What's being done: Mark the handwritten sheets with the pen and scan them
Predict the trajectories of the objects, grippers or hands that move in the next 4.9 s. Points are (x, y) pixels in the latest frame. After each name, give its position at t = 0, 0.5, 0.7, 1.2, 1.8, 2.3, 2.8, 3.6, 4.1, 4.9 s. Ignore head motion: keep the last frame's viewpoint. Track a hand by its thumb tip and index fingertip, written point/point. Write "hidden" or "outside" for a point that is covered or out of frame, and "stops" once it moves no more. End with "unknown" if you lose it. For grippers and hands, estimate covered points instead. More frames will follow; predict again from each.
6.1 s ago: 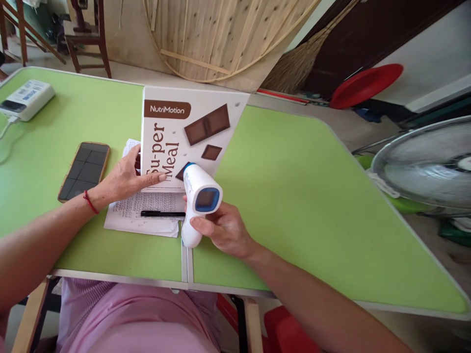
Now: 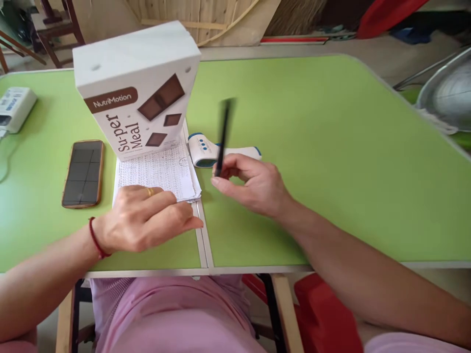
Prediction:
black pen: (224, 139) (239, 178) (235, 178) (228, 181) (226, 182) (229, 182) (229, 182) (234, 183) (237, 181) (237, 181)
left hand: (182, 212)/(176, 208) (177, 202)/(179, 190) (178, 204)/(180, 190) stops
right hand: (210, 179)/(212, 179) (201, 179)/(201, 179) (201, 180)/(204, 183) (199, 181)/(201, 184) (198, 182)/(200, 185) (199, 181)/(202, 183) (199, 182)/(202, 185) (201, 182)/(204, 186) (204, 179)/(207, 184) (204, 178)/(206, 184)

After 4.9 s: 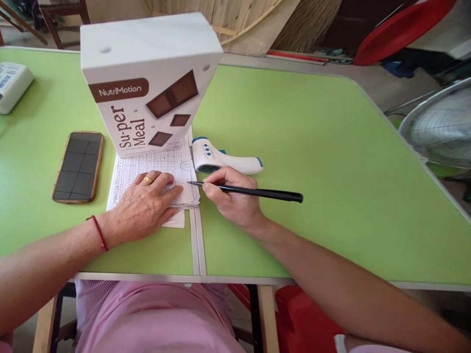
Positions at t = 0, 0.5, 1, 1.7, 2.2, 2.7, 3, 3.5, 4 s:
white NutriMotion meal box: (150, 89) (150, 89) (150, 89) (150, 89) (149, 94) (152, 96) (165, 93) (187, 123) (187, 123)
white and blue infrared thermometer: (221, 160) (221, 160) (221, 160) (221, 160) (221, 160) (211, 157) (265, 149) (214, 196) (208, 195)
black pen: (247, 191) (245, 192) (245, 191) (202, 196) (179, 201) (180, 193) stops
left hand: (176, 208)/(177, 192) (176, 209)/(177, 193) (176, 208)/(177, 192) (171, 201)/(171, 195) (141, 136)/(118, 104) (144, 150)/(125, 118) (148, 143)/(137, 128) (167, 167)/(152, 148) (165, 170)/(155, 149)
right hand: (205, 183)/(207, 189) (204, 183)/(206, 190) (204, 183)/(206, 189) (214, 183)/(201, 184) (197, 196)/(187, 195) (216, 169)/(211, 146) (228, 180)/(229, 159) (199, 219)/(203, 216) (192, 219)/(193, 216)

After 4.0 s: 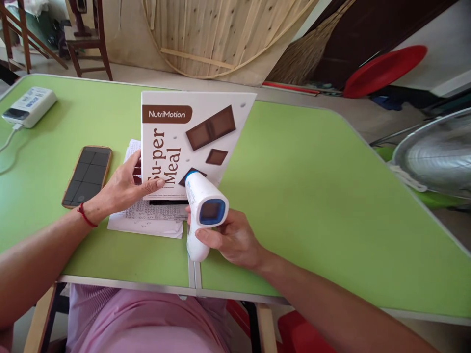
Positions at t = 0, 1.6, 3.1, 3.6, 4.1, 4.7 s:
white NutriMotion meal box: (189, 145) (189, 143) (162, 125) stops
white and blue infrared thermometer: (205, 209) (207, 207) (210, 176) stops
black pen: (175, 202) (175, 202) (175, 202) (196, 176) (239, 204) (233, 205)
left hand: (168, 184)/(159, 165) (168, 185)/(159, 164) (141, 163)/(128, 130) (167, 207)/(171, 207) (163, 212)/(173, 205) (163, 212)/(173, 206)
right hand: (191, 230)/(192, 229) (195, 231)/(193, 229) (209, 192)/(201, 189) (208, 194)/(207, 196) (200, 202)/(202, 204) (194, 200)/(197, 204)

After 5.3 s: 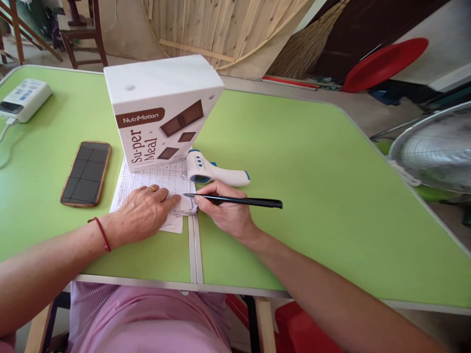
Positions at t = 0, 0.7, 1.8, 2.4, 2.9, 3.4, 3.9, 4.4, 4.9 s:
black pen: (235, 200) (237, 199) (241, 199) (242, 198) (241, 198) (240, 198) (259, 200) (221, 186) (177, 207)
left hand: (162, 208)/(172, 201) (162, 208)/(172, 202) (162, 208)/(172, 202) (161, 207)/(171, 201) (162, 208)/(171, 202) (162, 207)/(172, 202) (162, 207)/(171, 203) (138, 157)/(129, 142) unknown
right hand: (195, 195)/(198, 200) (196, 195)/(199, 199) (200, 195)/(203, 198) (202, 195)/(205, 199) (201, 194)/(203, 197) (200, 195)/(203, 198) (209, 190)/(212, 191) (211, 195)/(203, 180) (194, 204)/(183, 202)

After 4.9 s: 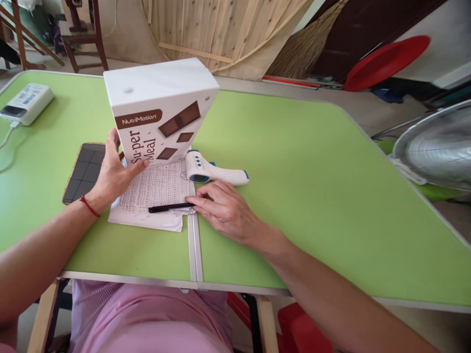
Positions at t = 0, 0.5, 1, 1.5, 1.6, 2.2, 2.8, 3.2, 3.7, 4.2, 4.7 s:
white NutriMotion meal box: (160, 116) (161, 117) (175, 126) (181, 132) (182, 133) stops
white and blue infrared thermometer: (210, 171) (206, 169) (234, 189) (205, 197) (205, 198) (204, 197) stops
black pen: (177, 206) (172, 192) stops
right hand: (194, 204)/(183, 201) (210, 182)/(206, 161) (218, 215)/(214, 203) (195, 217)/(194, 214) (195, 217)/(195, 216) (195, 219)/(193, 218) (193, 218)/(190, 217) (192, 219)/(190, 216) (191, 220)/(188, 216) stops

